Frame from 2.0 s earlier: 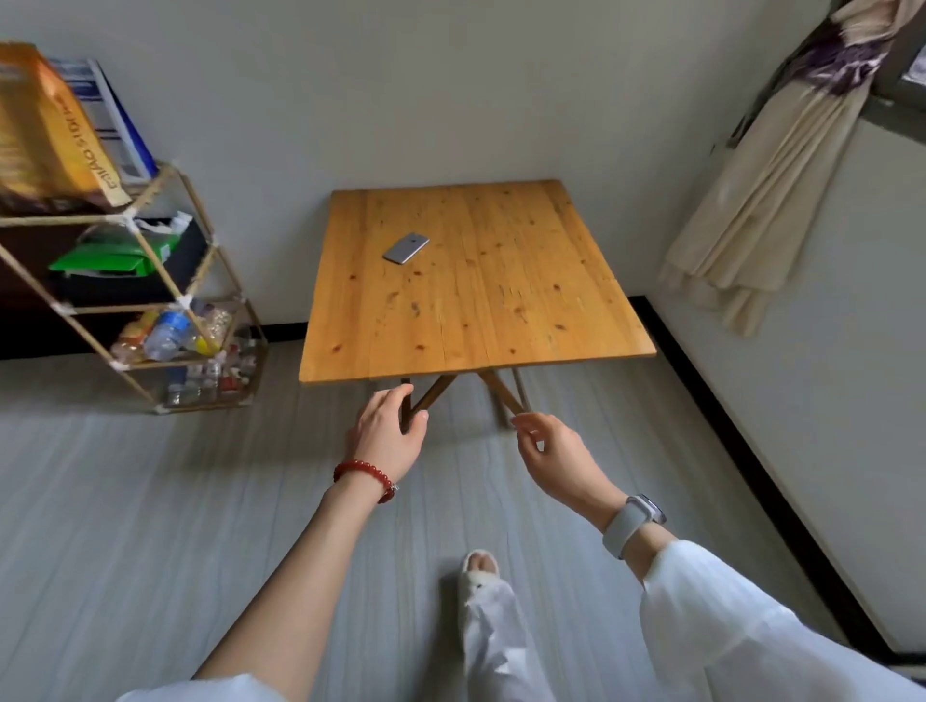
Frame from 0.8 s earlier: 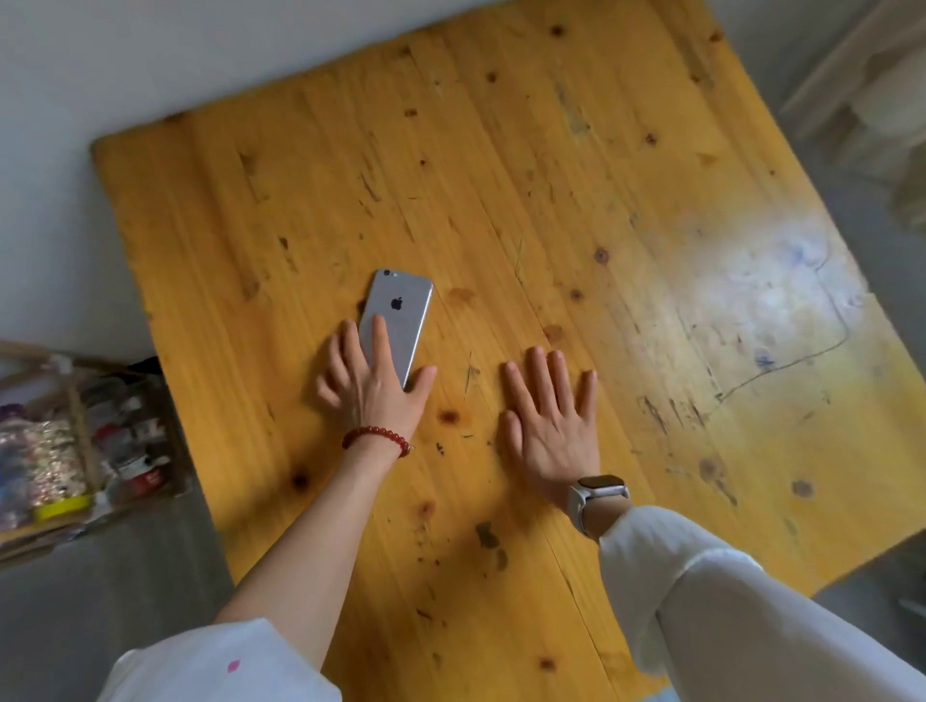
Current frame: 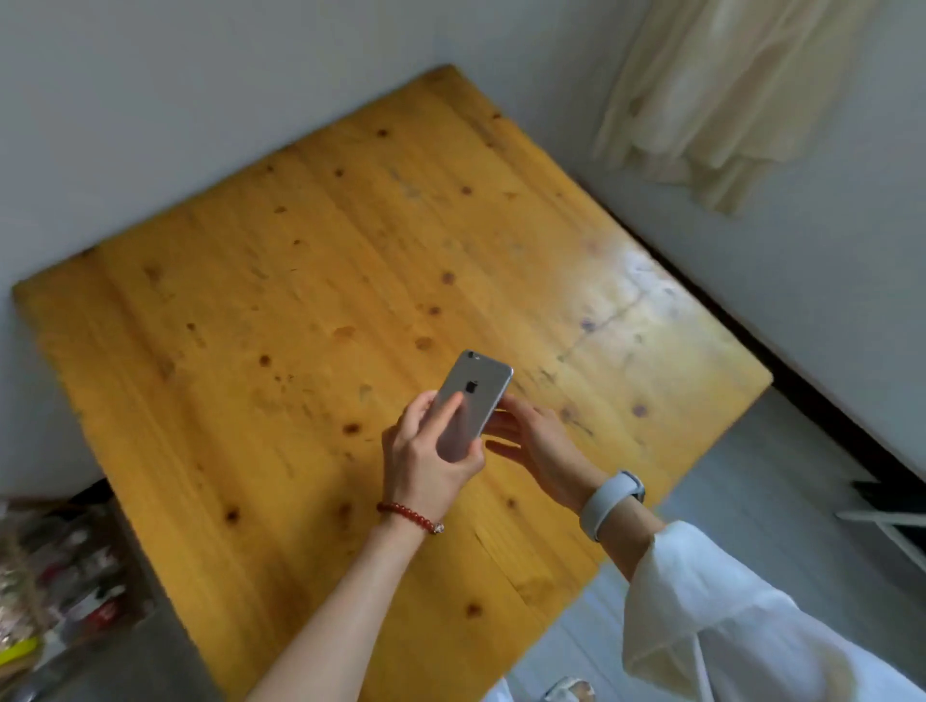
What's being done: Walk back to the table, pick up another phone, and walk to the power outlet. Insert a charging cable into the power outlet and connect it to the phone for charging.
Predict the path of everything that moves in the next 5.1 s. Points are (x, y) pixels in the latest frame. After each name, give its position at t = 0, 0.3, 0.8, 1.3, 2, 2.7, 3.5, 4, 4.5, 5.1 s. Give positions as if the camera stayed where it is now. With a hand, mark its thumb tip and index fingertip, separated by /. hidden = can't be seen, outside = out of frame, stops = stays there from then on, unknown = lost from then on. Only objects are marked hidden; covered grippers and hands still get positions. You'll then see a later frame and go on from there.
silver iPhone: (466, 405) (834, 558) outside hidden hidden hidden hidden hidden hidden hidden
left hand: (475, 439)/(465, 399) (843, 622)/(807, 546) outside outside unknown
right hand: (494, 399)/(467, 406) (844, 557)/(827, 548) outside unknown

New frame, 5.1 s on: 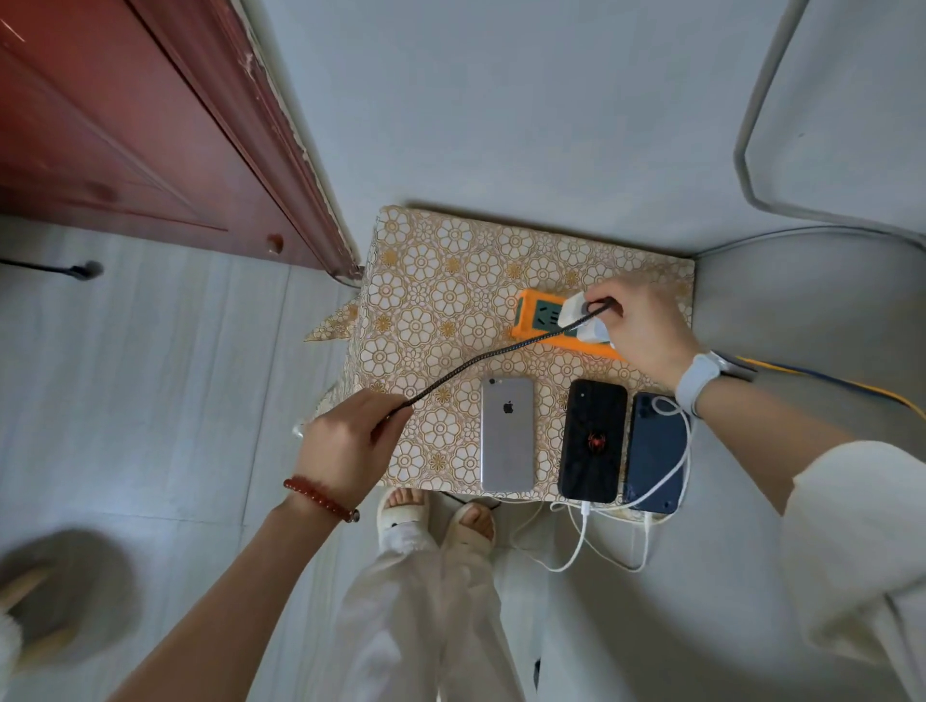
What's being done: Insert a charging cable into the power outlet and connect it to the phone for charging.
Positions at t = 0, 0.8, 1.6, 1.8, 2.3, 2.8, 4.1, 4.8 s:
black braided charging cable: (441, 381) (431, 368) (432, 363) (425, 367) (418, 352) (405, 413) (351, 323) (274, 442)
left hand: (407, 406)/(406, 406) (394, 396)/(395, 391) (396, 389)/(397, 382) (387, 396)/(390, 387) (387, 375)/(389, 371) (355, 448)/(356, 443) (316, 431)/(333, 468) (294, 587)/(324, 571)
right hand: (606, 304)/(588, 294) (609, 306)/(581, 296) (605, 307)/(578, 295) (594, 304)/(569, 293) (595, 316)/(571, 302) (592, 321)/(570, 290) (477, 657)/(481, 690) (588, 619)/(593, 668)

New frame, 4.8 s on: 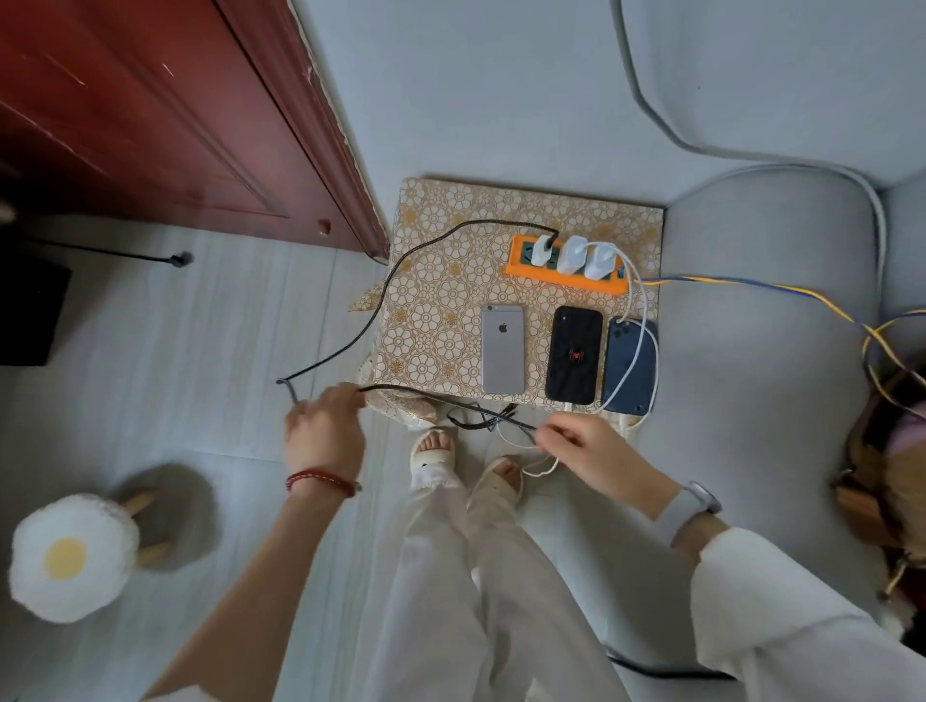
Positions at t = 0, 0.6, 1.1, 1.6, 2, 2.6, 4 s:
black braided charging cable: (326, 359) (358, 386) (380, 398) (411, 417) (352, 414) (368, 395) (372, 382)
left hand: (341, 414)/(361, 410) (332, 425)/(353, 407) (352, 421)/(365, 415) (389, 416)/(393, 421) (499, 463)/(497, 463) (326, 418)/(345, 414) (481, 431)/(499, 441)
right hand: (538, 431)/(539, 458) (574, 441)/(573, 471) (574, 450)/(579, 473) (559, 463)/(560, 479) (526, 452)/(518, 469) (590, 441)/(587, 459) (548, 397)/(540, 396)

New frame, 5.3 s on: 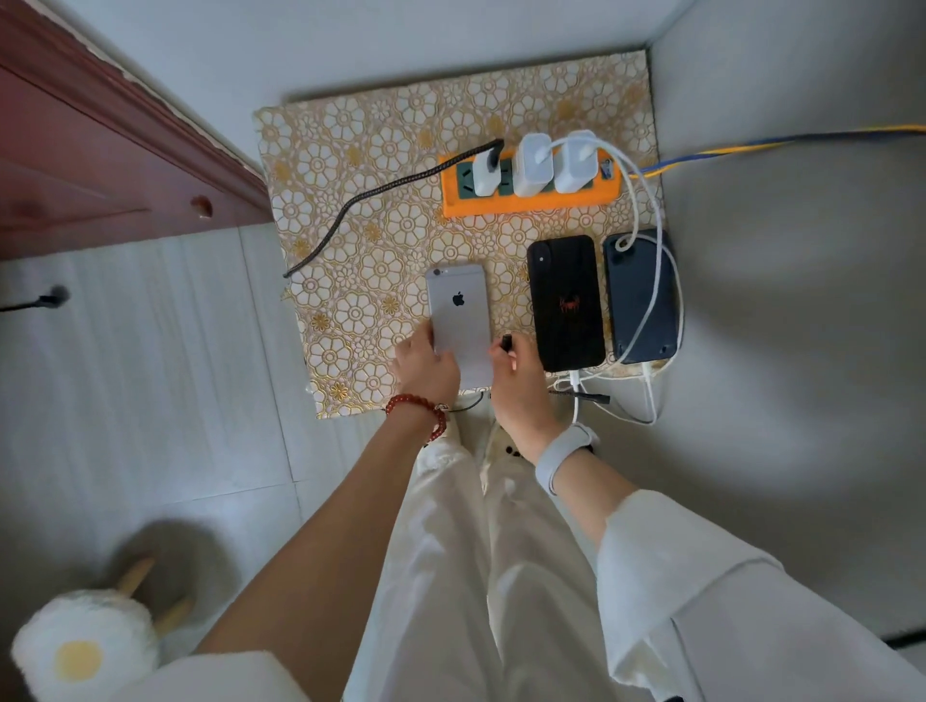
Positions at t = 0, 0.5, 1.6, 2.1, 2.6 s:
silver iPhone: (460, 326) (460, 346) (458, 357) (454, 382) (491, 321)
black braided charging cable: (326, 240) (318, 248) (310, 260) (314, 259) (328, 233)
left hand: (442, 358)/(441, 327) (450, 358)/(458, 362) (449, 368)/(458, 369) (449, 395)/(459, 397) (479, 339)/(484, 331)
right hand: (496, 346)/(485, 349) (507, 380)/(496, 393) (480, 445)/(481, 476) (491, 459)/(491, 497) (571, 365)/(565, 328)

